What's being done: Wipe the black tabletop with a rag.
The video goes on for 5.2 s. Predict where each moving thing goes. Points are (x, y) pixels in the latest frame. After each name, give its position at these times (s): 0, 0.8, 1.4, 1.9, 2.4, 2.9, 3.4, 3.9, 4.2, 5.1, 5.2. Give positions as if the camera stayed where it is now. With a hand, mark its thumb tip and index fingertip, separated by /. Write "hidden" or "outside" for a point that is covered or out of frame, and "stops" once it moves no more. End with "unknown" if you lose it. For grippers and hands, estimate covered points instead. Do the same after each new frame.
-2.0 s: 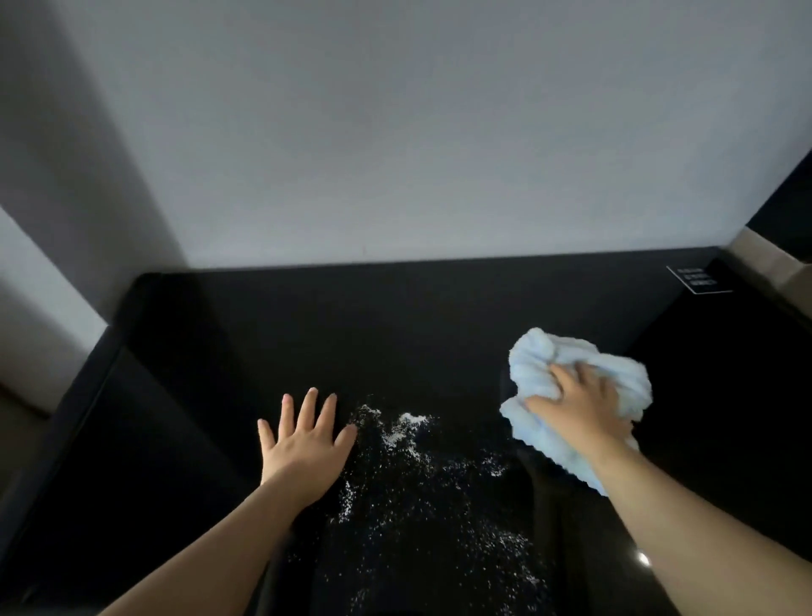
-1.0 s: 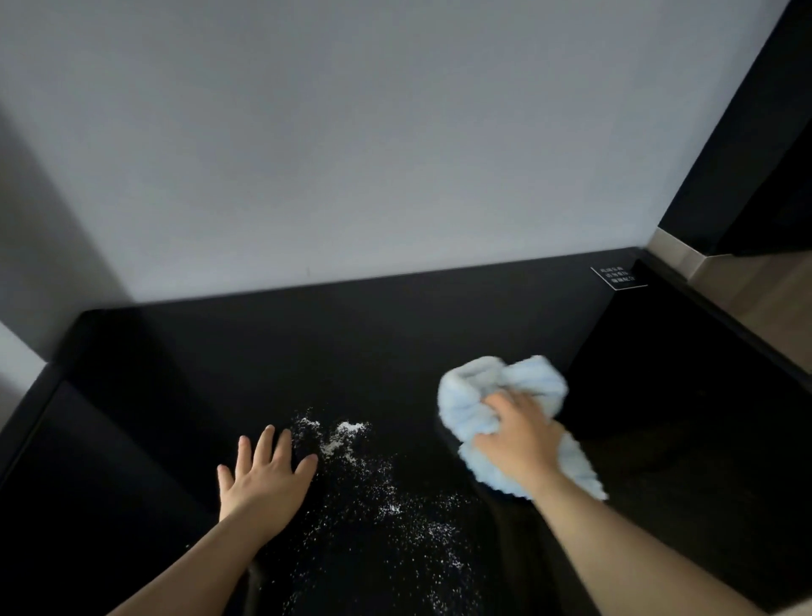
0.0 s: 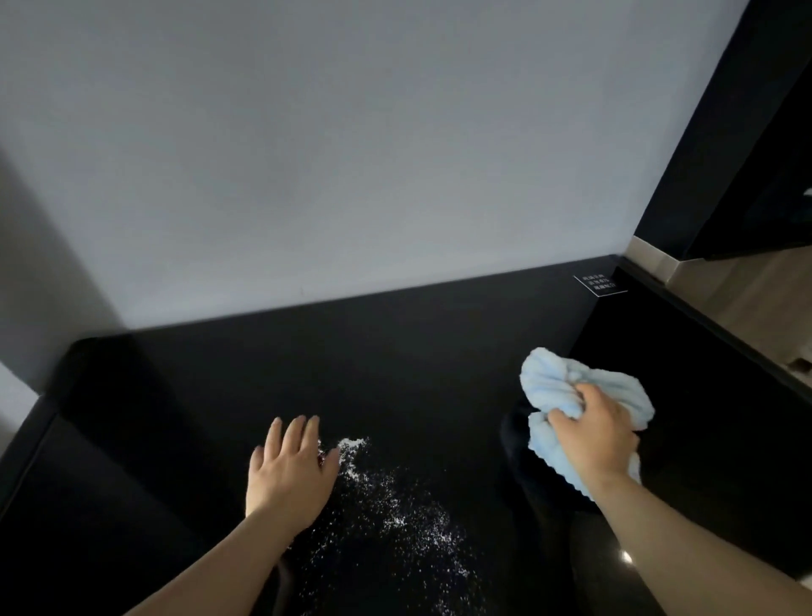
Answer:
light blue rag: (582, 411) (534, 389) (535, 460) (541, 505) (443, 526) (431, 498) (440, 448) (460, 388) (340, 435) (327, 435) (313, 476)
left hand: (336, 439)/(309, 406) (388, 402)/(389, 372) (327, 473)/(313, 431) (260, 535)/(221, 492) (240, 540)/(228, 495) (254, 505)/(236, 462) (244, 481)/(231, 443) (227, 469)/(234, 447) (216, 471)/(234, 443) (202, 488)/(218, 454) (203, 489)/(218, 453)
right hand: (557, 409)/(563, 409) (504, 391)/(506, 371) (497, 461)/(506, 433) (503, 490)/(505, 477) (424, 524)/(433, 489) (411, 500)/(418, 487) (403, 463)/(406, 432) (415, 382)/(432, 357) (326, 449)/(304, 438) (305, 467)/(292, 433) (298, 514)/(277, 483)

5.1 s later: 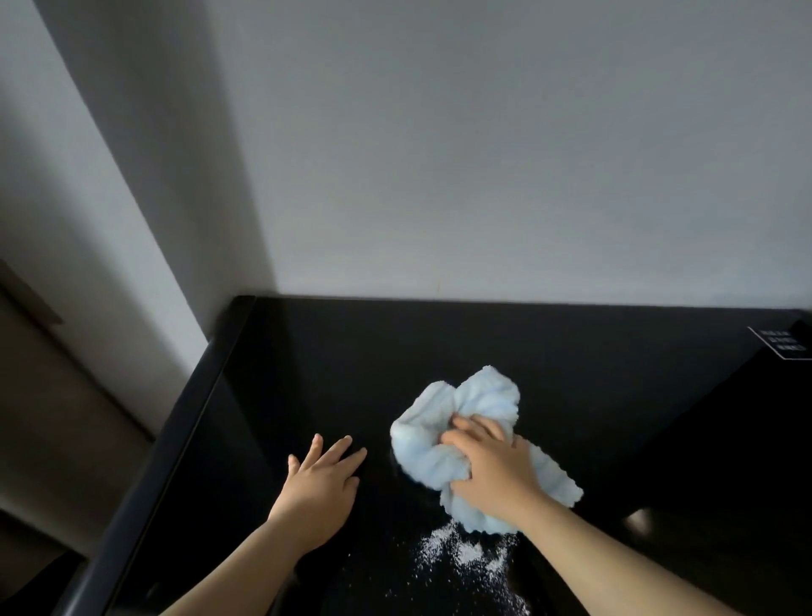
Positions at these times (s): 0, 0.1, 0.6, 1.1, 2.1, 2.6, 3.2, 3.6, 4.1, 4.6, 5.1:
light blue rag: (473, 448) (460, 489) (455, 462) (507, 364) (392, 446) (408, 492) (347, 556) (198, 590) outside outside outside
left hand: (350, 468)/(361, 437) (351, 469)/(362, 436) (352, 448)/(350, 417) (348, 448)/(326, 404) (303, 419)/(300, 386) (316, 435)/(318, 413) (299, 534)/(295, 549) (201, 534)/(229, 528) outside/(177, 609) (220, 612)/(188, 530) outside/(263, 561)
right hand: (449, 475)/(435, 435) (444, 525)/(421, 484) (441, 478)/(436, 477) (468, 368)/(476, 355) (369, 475)/(356, 452) (422, 475)/(412, 485) (403, 496)/(378, 502) outside/(174, 594) (297, 537)/(284, 530) (364, 570)/(351, 559) (419, 598)/(404, 586)

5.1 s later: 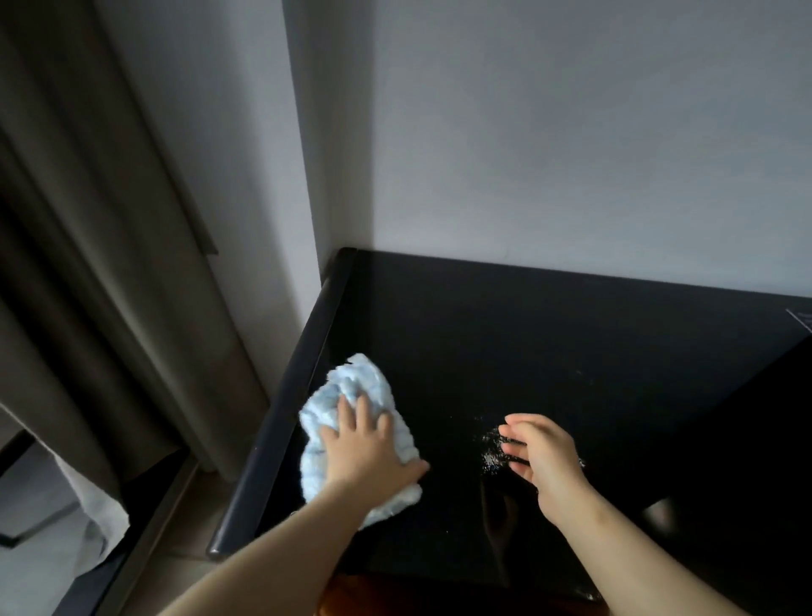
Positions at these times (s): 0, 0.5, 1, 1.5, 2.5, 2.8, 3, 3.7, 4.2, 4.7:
light blue rag: (357, 438) (326, 450) (381, 432) (325, 414) (413, 364) (542, 423) (569, 395) (620, 381) (613, 397) (663, 416)
left hand: (422, 460)/(391, 412) (373, 462)/(367, 412) (425, 426)/(400, 379) (363, 401)/(328, 361) (467, 386)/(444, 339) (551, 425)/(569, 389) (591, 382)/(576, 346) (496, 394)/(481, 360) (480, 402)/(478, 374) (496, 402)/(483, 378)
right hand: (511, 429)/(503, 419) (508, 433)/(500, 423) (595, 432)/(585, 421) (605, 444)/(608, 422) (598, 457)/(599, 429) (614, 430)/(624, 408) (592, 380)/(622, 345) (578, 384)/(593, 358) (577, 382)/(585, 402) (623, 416)/(630, 389)

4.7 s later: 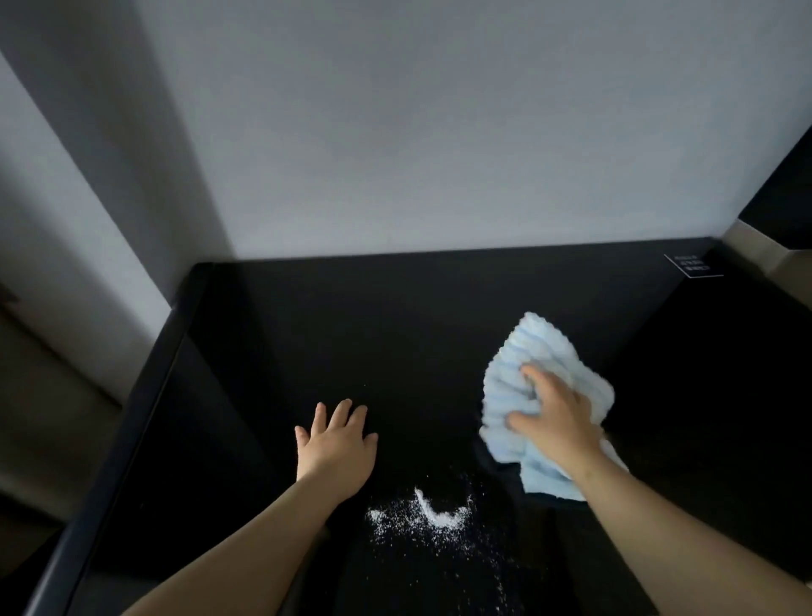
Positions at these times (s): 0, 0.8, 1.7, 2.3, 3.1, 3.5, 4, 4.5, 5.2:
light blue rag: (543, 406) (547, 347) (518, 467) outside (556, 579) (536, 493) (460, 480) (248, 615) outside
left hand: (371, 426)/(360, 397) (352, 387)/(331, 361) (350, 470)/(344, 428) (356, 580)/(351, 515) (296, 596)/(290, 526) (279, 544)/(284, 495) (182, 573)/(187, 523) (91, 593)/(105, 544) outside/(125, 559)
right hand: (504, 414)/(511, 380) (502, 332)/(518, 322) (479, 479)/(464, 434) outside/(434, 601) (533, 551)/(535, 535) (477, 468)/(490, 451) (399, 525)/(395, 527) outside/(182, 607) outside

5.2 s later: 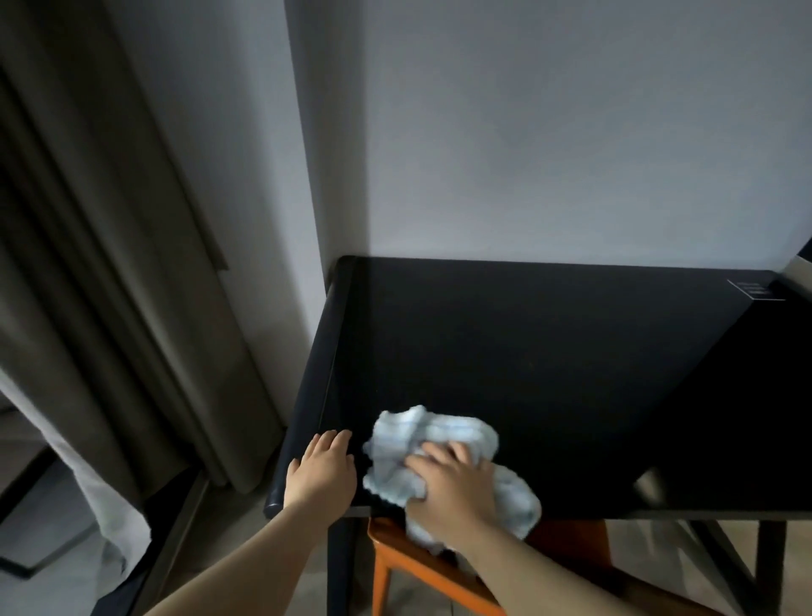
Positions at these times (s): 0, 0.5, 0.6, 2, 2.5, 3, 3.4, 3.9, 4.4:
light blue rag: (444, 474) (630, 464) (560, 443) (575, 348) (502, 288) (534, 380) (429, 385) (573, 415) (383, 418)
left hand: (345, 446)/(346, 419) (361, 448)/(354, 422) (358, 447)/(352, 421) (381, 397)/(364, 375) (378, 357)/(364, 337) (357, 408)/(347, 385) (324, 422)/(312, 400) (340, 432)/(333, 404) (222, 438)/(214, 415)
right hand: (410, 491)/(400, 456) (587, 440)/(612, 424) (519, 432)/(533, 415) (540, 388)/(538, 384) (516, 325)/(518, 298) (495, 416)/(491, 399) (470, 413)/(452, 393) (552, 469)/(557, 450) (348, 452)/(347, 421)

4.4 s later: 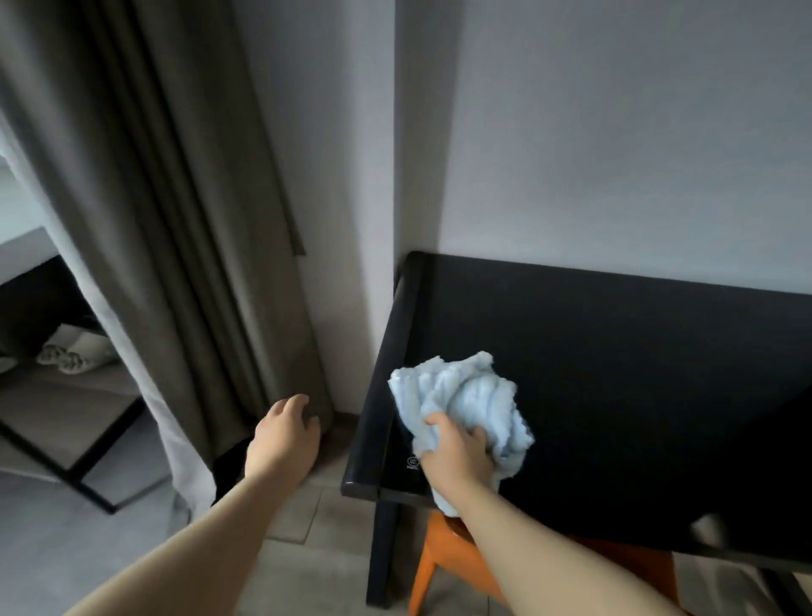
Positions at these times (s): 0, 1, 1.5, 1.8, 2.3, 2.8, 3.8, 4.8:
light blue rag: (461, 414) (281, 438) (603, 335) (694, 407) (636, 356) (412, 354) (572, 338) (535, 419)
left hand: (310, 412)/(302, 390) (252, 382)/(259, 367) (449, 343)/(444, 320) (534, 369)/(533, 340) (461, 365)/(455, 341) (335, 409)/(336, 384) (425, 378)/(432, 348) (368, 449)/(371, 415)
right hand: (426, 443)/(424, 413) (315, 410)/(303, 395) (604, 354)/(604, 333) (632, 428)/(670, 391) (594, 367)/(611, 352) (417, 378)/(400, 355) (583, 338)/(565, 334) (504, 474)/(499, 428)

